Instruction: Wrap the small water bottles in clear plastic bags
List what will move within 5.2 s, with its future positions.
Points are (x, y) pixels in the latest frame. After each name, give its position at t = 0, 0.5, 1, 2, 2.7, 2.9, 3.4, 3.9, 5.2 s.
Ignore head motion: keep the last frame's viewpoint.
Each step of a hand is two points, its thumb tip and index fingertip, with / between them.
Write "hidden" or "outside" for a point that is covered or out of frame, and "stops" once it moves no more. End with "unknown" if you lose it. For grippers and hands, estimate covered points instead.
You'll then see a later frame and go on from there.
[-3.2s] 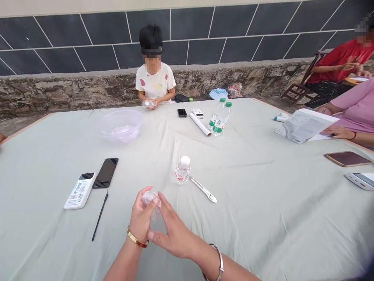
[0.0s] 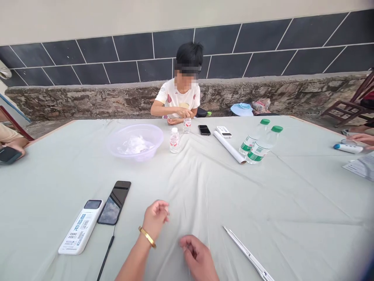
small water bottle with red label: (174, 140) (174, 140) (177, 146) outside outside outside outside outside outside
clear plastic wrap: (174, 142) (174, 142) (178, 146) outside outside outside outside outside outside
white utility knife: (250, 255) (250, 255) (250, 255) (250, 255) (207, 253) (200, 270) (227, 270) (247, 279) (247, 279)
right hand: (186, 245)/(180, 243) (173, 156)/(182, 151) (172, 155)/(179, 153) outside (214, 259)/(205, 253) (210, 277)/(201, 272) outside/(228, 273) outside/(179, 277) outside

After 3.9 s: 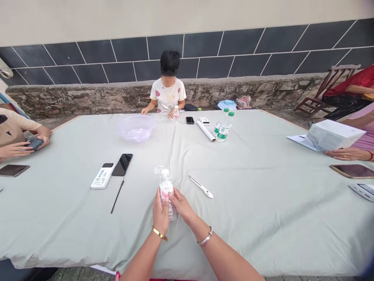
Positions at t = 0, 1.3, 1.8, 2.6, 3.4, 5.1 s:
small water bottle with red label: (167, 194) (172, 203) (164, 200) (160, 195) (149, 197) (163, 196)
clear plastic wrap: (167, 193) (172, 201) (165, 204) (170, 205) (168, 204) (149, 207)
left hand: (166, 195)/(162, 187) (170, 196)/(171, 197) (165, 194)/(162, 192) (163, 196)/(160, 188) (143, 194)/(144, 188) (135, 189)/(135, 194)
right hand: (169, 192)/(165, 187) (175, 194)/(171, 198) (175, 191)/(174, 189) (181, 190)/(181, 199) (185, 193)/(185, 197) (158, 200)/(167, 178)

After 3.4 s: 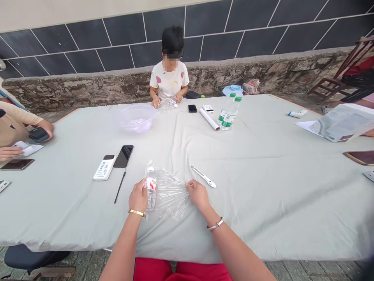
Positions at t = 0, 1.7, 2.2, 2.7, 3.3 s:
small water bottle with red label: (151, 188) (165, 187) (181, 173) (187, 167) (187, 156)
clear plastic wrap: (169, 195) (151, 199) (157, 182) (159, 183) (156, 195)
left hand: (144, 186)/(146, 180) (136, 181)/(137, 186) (144, 181)/(132, 168) (140, 188)/(140, 193) (158, 204)/(164, 187)
right hand: (187, 183)/(187, 188) (160, 191)/(168, 169) (179, 179)/(183, 158) (183, 174)/(194, 154) (182, 163)/(196, 148)

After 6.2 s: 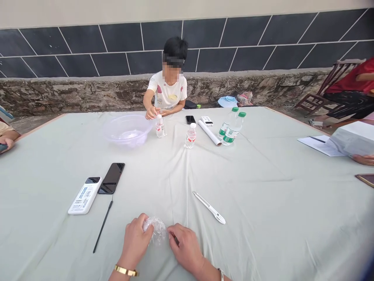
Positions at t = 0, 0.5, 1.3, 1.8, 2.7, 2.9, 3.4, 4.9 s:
small water bottle with red label: (160, 126) (160, 126) (160, 126) (160, 126) (160, 126) (160, 125) (163, 140) (151, 227)
clear plastic wrap: (155, 229) (125, 136) hidden hidden hidden hidden hidden hidden
clear plastic wrap: (160, 128) (160, 128) (160, 128) (160, 128) (160, 128) (160, 126) (164, 141) (151, 230)
white utility knife: (210, 208) (210, 208) (210, 208) (210, 208) hidden hidden hidden (178, 205)
left hand: (151, 222)/(148, 224) (122, 134)/(121, 134) (127, 131)/(123, 131) (133, 141)/(128, 137) (176, 217)/(179, 223) unknown
right hand: (173, 234)/(167, 235) (176, 235)/(170, 236) (177, 237)/(170, 237) (176, 236)/(170, 236) (163, 143)/(169, 139) (159, 134)/(170, 130) (161, 149)/(166, 148) (183, 211)/(180, 208)

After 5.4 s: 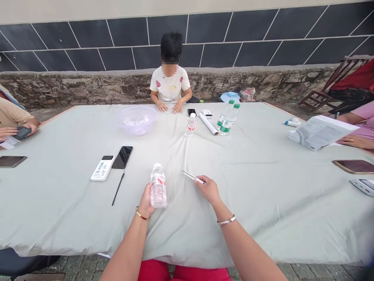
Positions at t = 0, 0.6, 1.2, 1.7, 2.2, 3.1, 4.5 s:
small water bottle with red label: (158, 186) (163, 190) (162, 187) (166, 183) (165, 187) (152, 184) (155, 184)
clear plastic wrap: (158, 188) (164, 195) (166, 194) (171, 193) (174, 197) (169, 195) (161, 194)
white utility knife: (193, 177) (201, 178) stops
left hand: (154, 181)/(160, 182) (161, 185)/(164, 184) (162, 184)/(161, 183) (169, 177)/(169, 179) (161, 182)/(159, 175) (151, 181)/(150, 178) (146, 181)/(146, 186)
right hand: (196, 181)/(194, 181) (170, 183)/(171, 189) (172, 187)/(174, 195) (188, 185)/(187, 193) (189, 190)/(189, 198) (195, 188)/(187, 178) (149, 185)/(162, 172)

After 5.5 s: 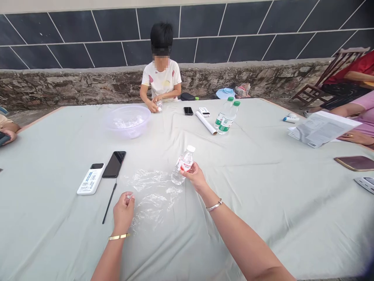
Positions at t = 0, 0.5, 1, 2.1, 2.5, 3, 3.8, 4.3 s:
small water bottle with red label: (183, 165) (185, 163) (186, 159) (186, 159) (187, 132) (187, 123) stops
clear plastic wrap: (153, 198) (148, 197) (155, 199) (146, 178) (151, 176) (135, 146) hidden hidden
left hand: (133, 196)/(132, 193) (126, 206)/(126, 197) (154, 222)/(151, 232) (146, 174)/(141, 168) (149, 172)/(148, 170) (135, 140)/(133, 139) (171, 206)/(173, 203) (168, 206)/(172, 202)
right hand: (180, 171)/(185, 162) (180, 169)/(189, 159) (163, 199)/(165, 170) (187, 170)/(195, 157) (182, 139)/(189, 137) (183, 141)/(187, 136) (172, 200)/(167, 203) (172, 199)/(168, 200)

